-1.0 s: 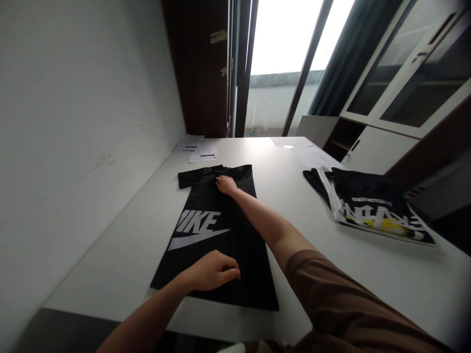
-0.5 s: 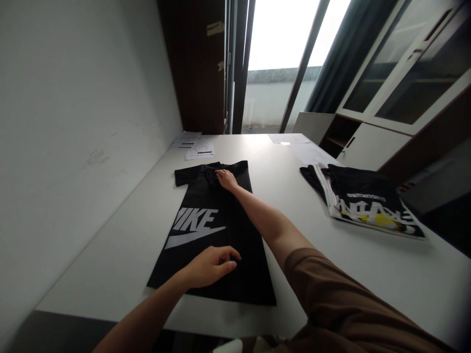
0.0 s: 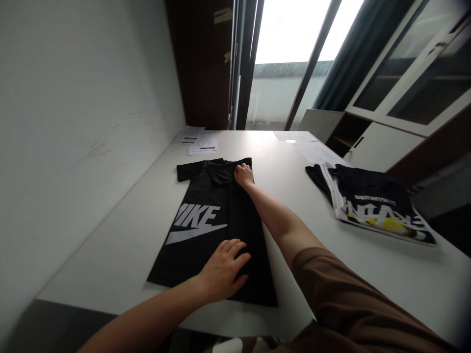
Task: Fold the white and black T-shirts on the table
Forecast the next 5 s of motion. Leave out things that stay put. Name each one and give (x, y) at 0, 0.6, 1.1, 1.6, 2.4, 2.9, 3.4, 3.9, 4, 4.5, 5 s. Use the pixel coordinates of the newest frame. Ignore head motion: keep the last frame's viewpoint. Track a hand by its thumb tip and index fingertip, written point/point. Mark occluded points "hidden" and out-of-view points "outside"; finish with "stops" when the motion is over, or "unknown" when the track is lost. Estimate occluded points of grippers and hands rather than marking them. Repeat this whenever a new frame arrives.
black Nike T-shirt: (217, 222) (224, 221) (225, 223) (224, 226) (226, 227) (243, 229) (247, 226) (248, 225) (248, 225) (247, 224) (248, 229)
left hand: (246, 278)/(252, 258) (221, 245)/(226, 232) (188, 224)/(186, 210) (181, 234)/(172, 238) (197, 247)/(188, 250) (231, 253)/(222, 255) (252, 275)/(258, 264) (258, 291)/(267, 286) (258, 291)/(267, 286) (257, 298)/(267, 274) (223, 228)/(237, 228)
right hand: (235, 171)/(236, 170) (233, 171)/(236, 166) (238, 173)/(243, 166) (197, 179)/(198, 172) (202, 163)/(203, 168) (244, 157)/(245, 158) unknown

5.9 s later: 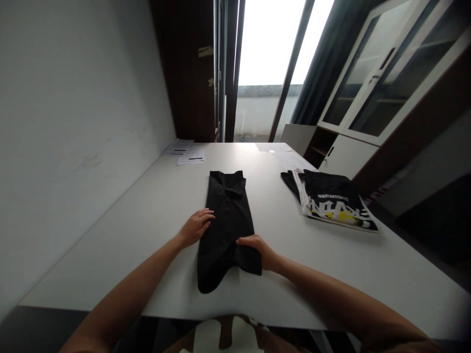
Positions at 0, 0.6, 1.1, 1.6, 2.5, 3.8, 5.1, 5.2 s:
black Nike T-shirt: (228, 226) (230, 227) (231, 231) (229, 229) (228, 219) (229, 217) (224, 213) (224, 214)
left hand: (210, 222)/(216, 219) (203, 210)/(220, 217) (213, 228)/(216, 206) (207, 199)/(215, 204) (212, 192)/(210, 189) unknown
right hand: (240, 261)/(232, 251) (234, 196)/(233, 200) (234, 199)/(232, 205) unknown

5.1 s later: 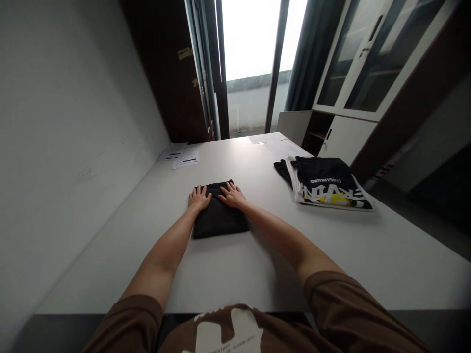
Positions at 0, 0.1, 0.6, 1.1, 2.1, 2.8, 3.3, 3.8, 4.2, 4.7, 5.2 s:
black Nike T-shirt: (219, 211) (220, 211) (221, 216) (222, 218) (225, 219) (225, 217) (226, 216) (225, 217) (222, 215) (218, 214) (218, 214)
left hand: (211, 194)/(205, 187) (211, 195)/(205, 188) (208, 199)/(205, 192) (202, 201)/(205, 196) (221, 219)/(223, 210) (242, 248)/(248, 229) (244, 248)/(252, 234) (235, 231)/(237, 217) (226, 222)/(226, 210) (211, 210)/(210, 202) (211, 210)/(210, 203)
right hand: (218, 196)/(221, 188) (218, 198)/(222, 189) (230, 205)/(230, 195) (219, 211)/(213, 203) (225, 208)/(221, 200) (234, 200)/(232, 193) stops

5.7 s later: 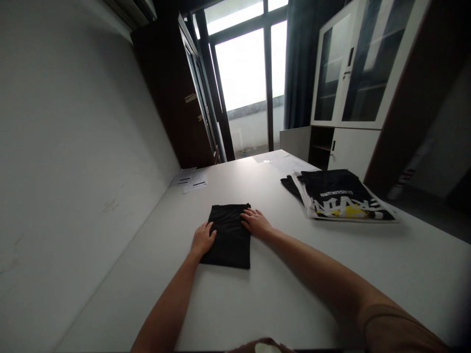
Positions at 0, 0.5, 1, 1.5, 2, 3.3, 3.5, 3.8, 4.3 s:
left hand: (215, 231)/(213, 223) (215, 228)/(212, 221) (230, 237)/(233, 232) (244, 254)/(249, 241) (247, 261)/(249, 240) (250, 262)/(254, 244) (252, 268)/(262, 255) (258, 278)/(271, 263) (242, 248)/(243, 235)
right hand: (242, 222)/(240, 215) (237, 229)/(233, 220) (238, 227)/(235, 217) (248, 216)/(249, 207) (246, 221)/(243, 213) (248, 217)/(244, 213) stops

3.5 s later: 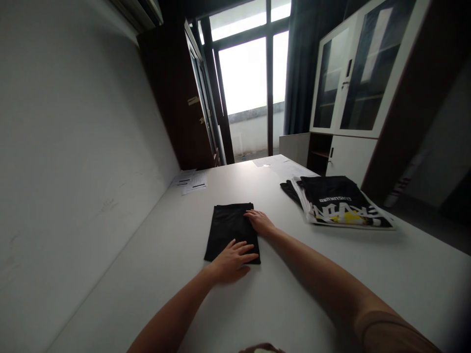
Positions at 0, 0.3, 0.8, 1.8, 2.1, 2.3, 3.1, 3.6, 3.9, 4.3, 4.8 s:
left hand: (251, 271)/(261, 258) (257, 282)/(270, 267) (241, 252)/(243, 238) (231, 252)/(230, 230) (232, 256)/(232, 231) (231, 265)/(234, 234) (233, 243)/(228, 228) (224, 237)/(222, 227) (218, 234)/(214, 225) stops
right hand: (250, 219)/(243, 216) (249, 220)/(243, 216) (248, 220)/(243, 215) (246, 221)/(243, 215) (246, 221)/(243, 215) (246, 221)/(243, 215) (243, 226)/(240, 220) (243, 226)/(239, 220) (243, 226)/(239, 220) (244, 226)/(239, 220) (232, 243)/(227, 227)

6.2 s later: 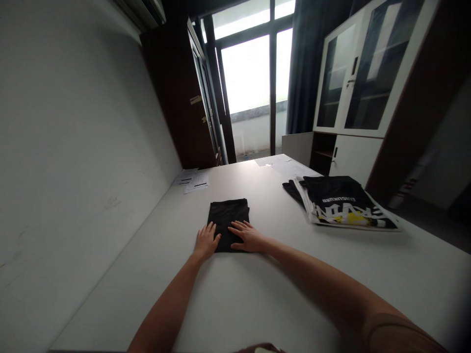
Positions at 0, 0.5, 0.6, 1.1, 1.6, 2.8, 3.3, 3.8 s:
black Nike T-shirt: (228, 226) (229, 226) (229, 226) (233, 226) (238, 230) (239, 233) (240, 236) (242, 244)
left hand: (219, 234)/(216, 225) (220, 235)/(217, 225) (220, 234)/(217, 225) (221, 236)/(221, 227) (226, 240)/(228, 234) (223, 236)/(220, 225) (224, 241)/(222, 227) (224, 249)/(224, 236)
right hand: (231, 248)/(227, 228) (236, 232)/(236, 220) (237, 230)/(238, 219) (240, 227)/(239, 220) (252, 213)/(250, 213) (244, 226)/(240, 220) (245, 221)/(242, 218) (244, 225)/(241, 218)

